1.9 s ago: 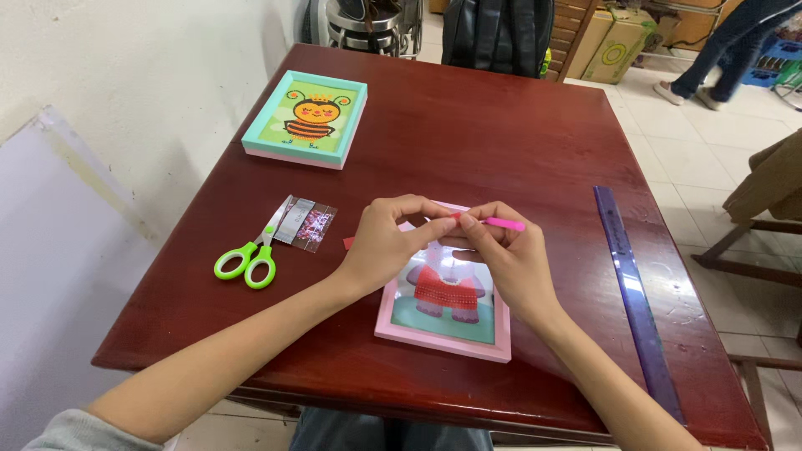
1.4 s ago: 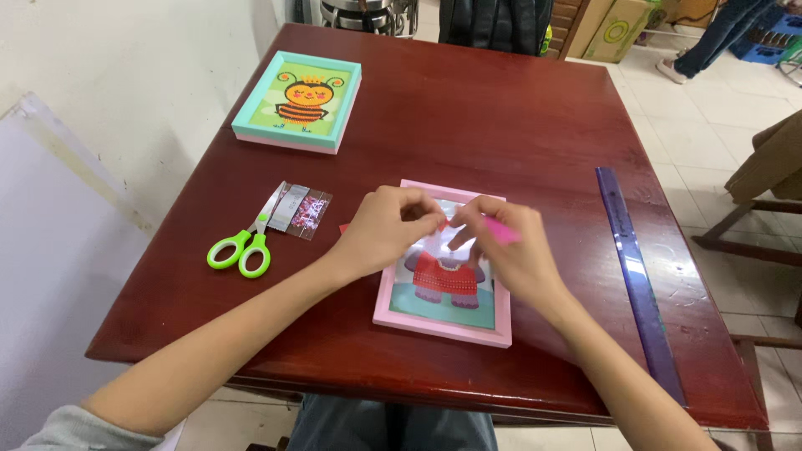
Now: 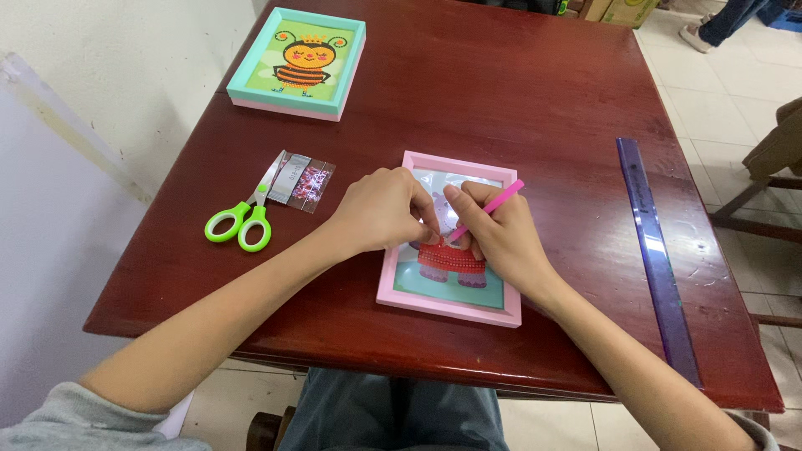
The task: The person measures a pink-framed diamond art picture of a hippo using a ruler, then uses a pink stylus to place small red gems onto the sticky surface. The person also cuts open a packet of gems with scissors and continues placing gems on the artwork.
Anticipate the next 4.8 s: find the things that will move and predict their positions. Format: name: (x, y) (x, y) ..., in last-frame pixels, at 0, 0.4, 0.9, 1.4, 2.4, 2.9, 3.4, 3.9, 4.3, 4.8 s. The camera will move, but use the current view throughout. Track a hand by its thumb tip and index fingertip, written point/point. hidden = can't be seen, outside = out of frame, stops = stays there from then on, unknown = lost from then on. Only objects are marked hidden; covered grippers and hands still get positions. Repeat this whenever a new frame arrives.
pink stylus: (486, 210) (483, 211) (473, 215) (449, 206) (482, 192) (469, 202) (466, 205) (457, 211) (485, 191) (507, 174)
right hand: (450, 192)/(458, 231) (447, 192)/(458, 233) (437, 200)/(449, 233) (418, 204)/(439, 237) (444, 177)/(458, 217) (432, 193)/(451, 229) (430, 199)/(452, 232) (423, 209)/(444, 236) (448, 177)/(462, 213) (475, 151)/(481, 185)

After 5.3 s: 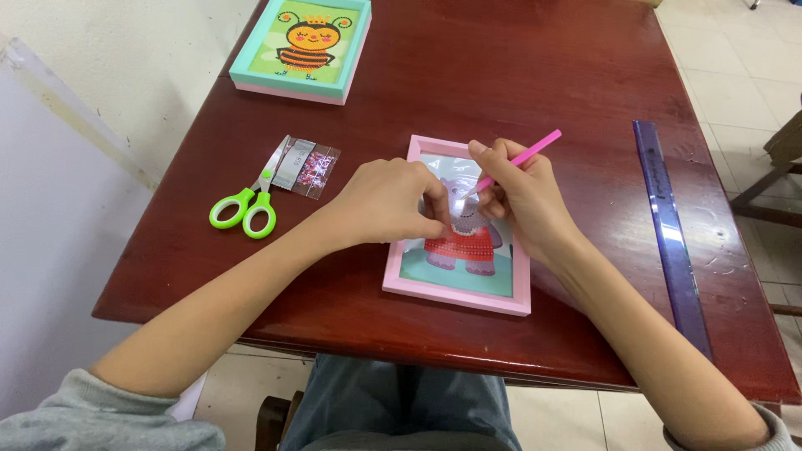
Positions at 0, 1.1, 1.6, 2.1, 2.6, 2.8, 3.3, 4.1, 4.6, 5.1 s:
pink stylus: (515, 163) (510, 171) (495, 189) (485, 194) (476, 197) (462, 201) (479, 184) (471, 193) stops
left hand: (437, 232)/(444, 227) (439, 229)/(435, 232) (436, 222)/(437, 226) (432, 219)/(438, 224) (430, 216)/(434, 222) (418, 219)/(432, 220) (432, 221)/(438, 227) (432, 219)/(430, 223) (433, 221)/(435, 221) (439, 224)/(435, 225)
right hand: (472, 143)/(491, 179) (461, 164)/(484, 191) (451, 186)/(474, 211) (446, 190)/(465, 219) (436, 204)/(462, 219) (421, 218)/(454, 219) (436, 182)/(455, 210) (431, 202)/(454, 219) (433, 200)/(454, 219) (435, 196)/(456, 219)

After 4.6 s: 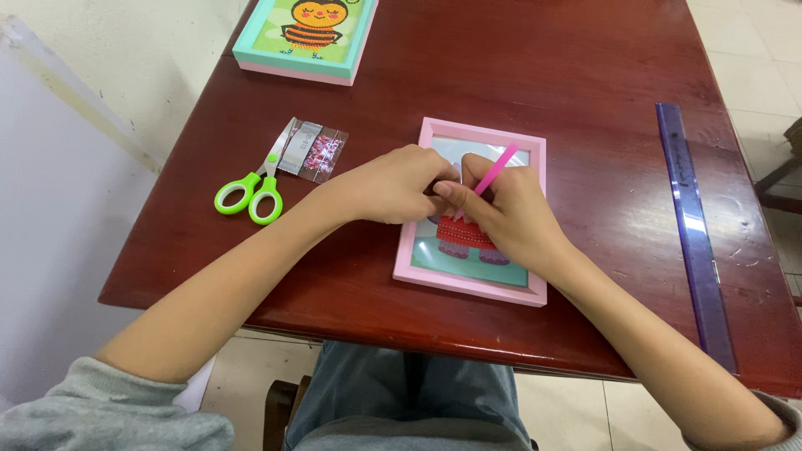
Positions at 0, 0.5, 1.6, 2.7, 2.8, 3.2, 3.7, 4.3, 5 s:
pink stylus: (486, 180) (490, 178) (495, 174) (523, 156) (524, 156) (531, 151) (546, 142) (516, 165) (462, 143)
small red wax square: hidden hidden hidden hidden hidden (459, 210) (424, 175) (388, 137) (388, 137)
left hand: (446, 207)/(447, 207) (453, 210)/(448, 211) (449, 207)/(452, 211) (458, 212)/(455, 214) (460, 213)/(456, 215) (459, 224)/(462, 210) (426, 149)/(436, 135) (403, 103)/(411, 114) (486, 139)/(485, 155)
right hand: (446, 185)/(468, 205) (449, 181)/(471, 205) (447, 183)/(473, 204) (510, 116)/(513, 158) (514, 115)/(515, 158) (518, 111)/(519, 153) (533, 103)/(533, 143) (514, 117)/(495, 177) (453, 181)/(437, 216)

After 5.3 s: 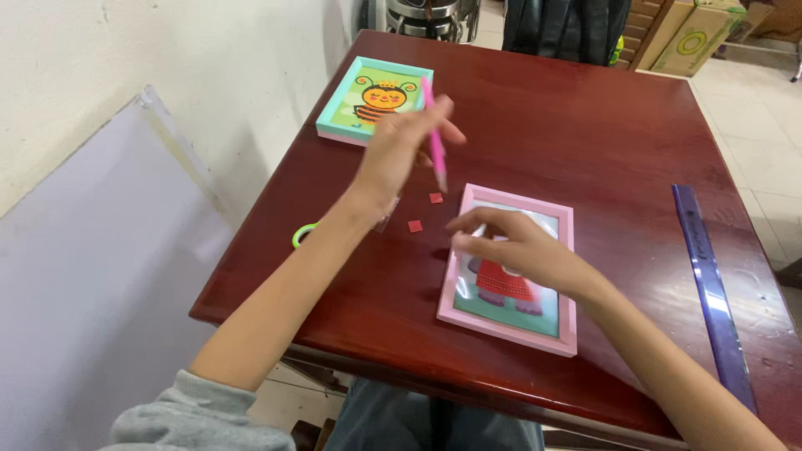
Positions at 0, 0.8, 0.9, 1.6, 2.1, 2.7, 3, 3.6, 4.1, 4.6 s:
pink stylus: (434, 133) (362, 92) (360, 86) (472, 168) (477, 166) (502, 180) (492, 177) (475, 218) (499, 224) (499, 224)
clear packet of gems: (388, 212) (387, 190) (398, 181) (508, 199) (501, 190) (516, 201) (520, 202) (532, 198) (551, 192) (554, 191)
green-handled scissors: (305, 234) (305, 234) (305, 234) (305, 234) (305, 234) (305, 234) (305, 234) (305, 234) (305, 234) (332, 226)
left hand: (450, 104)/(465, 135) (382, 78)/(401, 89) (382, 81)/(398, 88) (501, 173)/(474, 193) (481, 173)/(475, 183) (504, 177)/(493, 181) (481, 181)/(482, 163) (459, 191)/(467, 190) (368, 213)/(372, 206) (320, 243)/(309, 239)
right hand: (453, 241)/(446, 233) (373, 196)/(381, 182) (388, 184)/(394, 172) (477, 191)/(494, 188) (471, 224)/(502, 183) (494, 195)/(497, 174) (503, 191)/(507, 191) (516, 187)/(517, 185) (528, 176)/(529, 177) (533, 171)/(536, 175)

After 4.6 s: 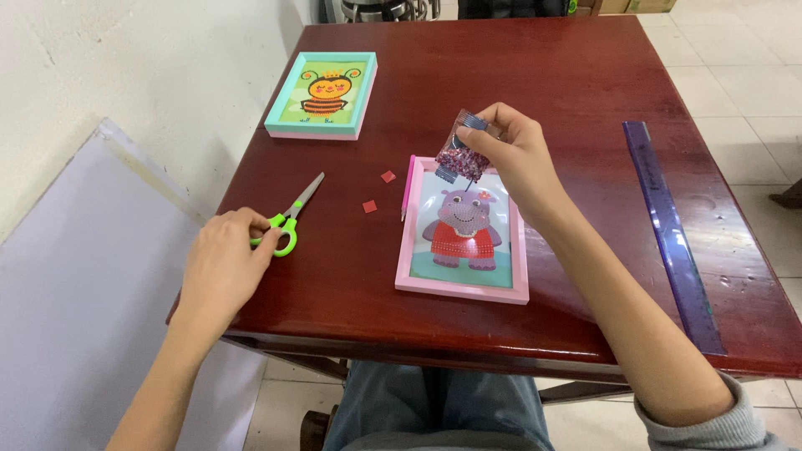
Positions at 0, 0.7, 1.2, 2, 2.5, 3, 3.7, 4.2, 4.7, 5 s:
clear packet of gems: (466, 149) (460, 144) (452, 162) (450, 169) (447, 171) (449, 172) (457, 180) (466, 169) (465, 171) (458, 175)
green-handled scissors: (283, 222) (313, 200) (390, 185) (384, 190) (386, 193) (390, 191) (399, 199) (328, 192) (295, 224) (290, 225)
left hand: (274, 239)/(264, 238) (316, 227)/(302, 223) (378, 213)/(360, 205) (369, 212)/(358, 218) (369, 216)/(358, 218) (372, 215)/(365, 218) (381, 218)/(374, 222) (321, 222)/(306, 208) (285, 243)/(293, 231) (311, 217)/(313, 219)
right hand: (449, 135)/(455, 138) (456, 125)/(456, 130) (434, 140)/(435, 146) (430, 154)/(429, 156) (426, 158)/(426, 160) (431, 149)/(429, 146) (437, 145)/(435, 146) (456, 123)/(451, 133) (453, 126)/(450, 137) (444, 126)/(434, 141)

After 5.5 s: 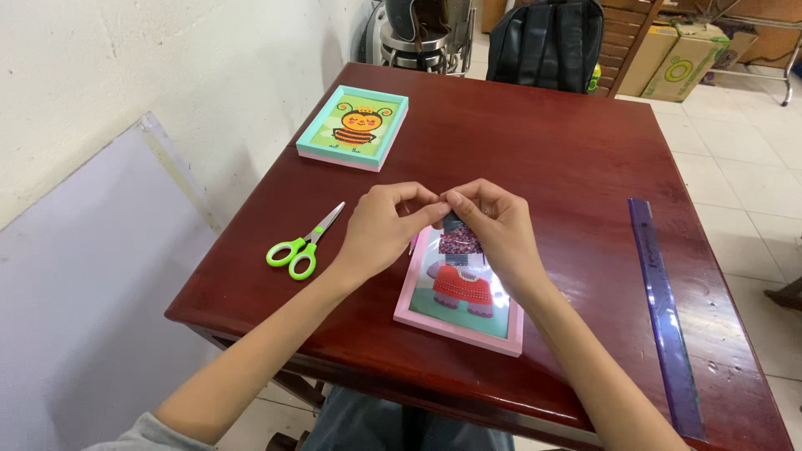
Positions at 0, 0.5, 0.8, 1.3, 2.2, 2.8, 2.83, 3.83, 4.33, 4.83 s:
left hand: (445, 208)/(446, 211) (379, 155)/(379, 151) (348, 136)/(352, 130) (360, 142)/(358, 149) (363, 139)/(368, 145) (360, 144)/(362, 150) (361, 143)/(364, 148) outside unknown

